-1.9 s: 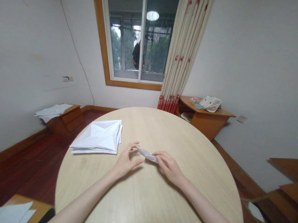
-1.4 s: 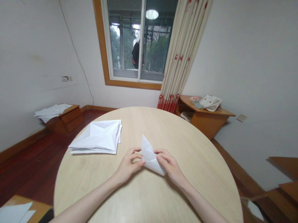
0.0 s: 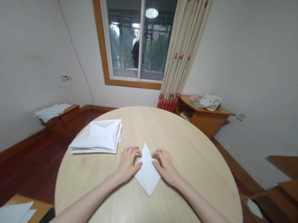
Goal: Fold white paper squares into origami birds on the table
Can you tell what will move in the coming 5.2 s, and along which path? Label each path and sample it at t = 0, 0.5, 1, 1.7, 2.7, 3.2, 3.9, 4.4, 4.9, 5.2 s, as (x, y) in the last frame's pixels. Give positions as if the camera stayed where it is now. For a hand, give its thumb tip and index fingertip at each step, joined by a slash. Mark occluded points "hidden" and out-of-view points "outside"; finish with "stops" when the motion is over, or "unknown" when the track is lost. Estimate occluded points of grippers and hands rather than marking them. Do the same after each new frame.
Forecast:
left hand: (140, 163)/(142, 158) (140, 166)/(146, 166) (147, 178)/(148, 162) (144, 190)/(147, 157) (147, 182)/(147, 153) (150, 180)/(146, 153) (149, 181)/(146, 158) (148, 182)/(146, 159) (148, 182)/(145, 159) (149, 182)/(143, 159)
right hand: (153, 162)/(152, 159) (154, 166)/(148, 167) (152, 188)/(147, 162) (151, 185)/(147, 161) (151, 174)/(147, 162) (155, 158)/(152, 153) (158, 155)/(154, 154) (155, 159)/(148, 160) (155, 160)/(148, 161) (156, 160)/(151, 161)

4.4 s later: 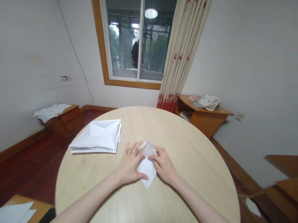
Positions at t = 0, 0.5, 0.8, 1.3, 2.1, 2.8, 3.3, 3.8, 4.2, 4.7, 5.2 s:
left hand: (148, 181)/(145, 159) (148, 181)/(145, 159) (149, 181)/(143, 159) (150, 181)/(142, 158) (148, 167)/(141, 160) (149, 174)/(142, 158) (145, 173)/(145, 158) (140, 165)/(143, 160) (143, 164)/(141, 163) (142, 166)/(141, 163) (141, 163)/(144, 153)
right hand: (154, 159)/(147, 159) (155, 160)/(148, 160) (156, 160)/(151, 160) (156, 161)/(151, 161) (161, 162)/(153, 161) (162, 164)/(152, 160) (161, 164)/(154, 162) (156, 163)/(155, 164) (154, 163)/(155, 163) (153, 161)/(153, 163) (153, 161)/(149, 151)

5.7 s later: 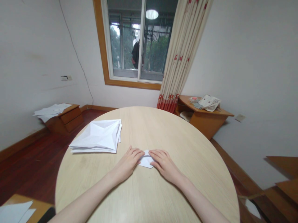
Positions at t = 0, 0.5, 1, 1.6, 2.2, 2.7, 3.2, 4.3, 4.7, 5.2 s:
left hand: (138, 160)/(146, 155) (138, 165)/(148, 158) (147, 171)/(148, 157) (144, 167)/(148, 159) (146, 169)/(149, 166) (145, 166)/(148, 165) (143, 164)/(147, 163) (143, 164)/(146, 163) (141, 164)/(148, 162) (143, 166)/(148, 162)
right hand: (151, 162)/(146, 154) (151, 162)/(146, 154) (151, 163)/(147, 153) (153, 162)/(148, 154) (157, 166)/(149, 161) (152, 166)/(151, 167) (151, 161)/(151, 164) (153, 162)/(154, 159) (156, 162)/(152, 157) (152, 163)/(147, 155)

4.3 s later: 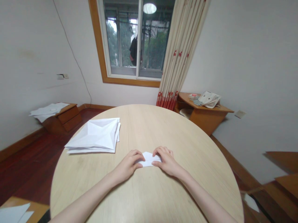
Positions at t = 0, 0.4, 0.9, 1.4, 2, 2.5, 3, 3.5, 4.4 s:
white folded origami paper: (149, 159) (150, 159) (149, 159) (149, 162) (146, 165) (145, 160) (148, 161) (149, 163) (149, 164)
left hand: (143, 164)/(146, 163) (141, 164)/(149, 162) (143, 165)/(149, 161) (141, 165)/(147, 160) (148, 168)/(144, 160) (142, 163)/(145, 161) (140, 164)/(150, 162) (141, 165)/(151, 164) (147, 167)/(150, 165)
right hand: (154, 161)/(154, 157) (156, 161)/(152, 156) (153, 163)/(147, 154) (152, 163)/(146, 161) (154, 167)/(147, 167) (156, 167)/(148, 166) (154, 166)/(149, 167) (152, 166)/(151, 169) (152, 164)/(151, 166)

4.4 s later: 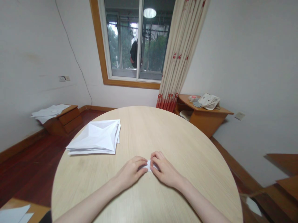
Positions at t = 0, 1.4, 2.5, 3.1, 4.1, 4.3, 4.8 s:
left hand: (146, 168)/(150, 167) (146, 170)/(149, 170) (143, 162)/(145, 162) (144, 166)/(139, 162) (141, 164)/(143, 163) (139, 165)/(144, 163) (144, 172)/(144, 167)
right hand: (152, 165)/(150, 167) (151, 170)/(149, 169) (151, 161)/(151, 163) (152, 161)/(153, 162) (153, 163)/(150, 166) (153, 164)/(150, 168) (150, 171)/(150, 171)

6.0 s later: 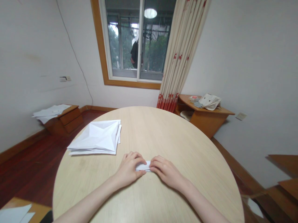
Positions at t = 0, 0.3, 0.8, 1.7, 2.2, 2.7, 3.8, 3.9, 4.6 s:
white folded origami paper: (147, 166) (147, 167) (146, 165) (146, 166) (147, 167) (147, 172) stops
left hand: (145, 172)/(146, 166) (145, 172)/(146, 165) (144, 171)/(143, 160) (144, 167)/(143, 162) (141, 162)/(146, 161) (140, 161)/(140, 163) (141, 175)/(145, 168) (142, 173)/(145, 168) (143, 164)/(143, 157)
right hand: (151, 167)/(149, 170) (151, 164)/(149, 168) (152, 160)/(149, 160) (151, 168)/(146, 166) (151, 170)/(147, 172) (151, 171)/(147, 174) (150, 178)/(145, 170) (150, 174)/(145, 171) (151, 163)/(150, 163)

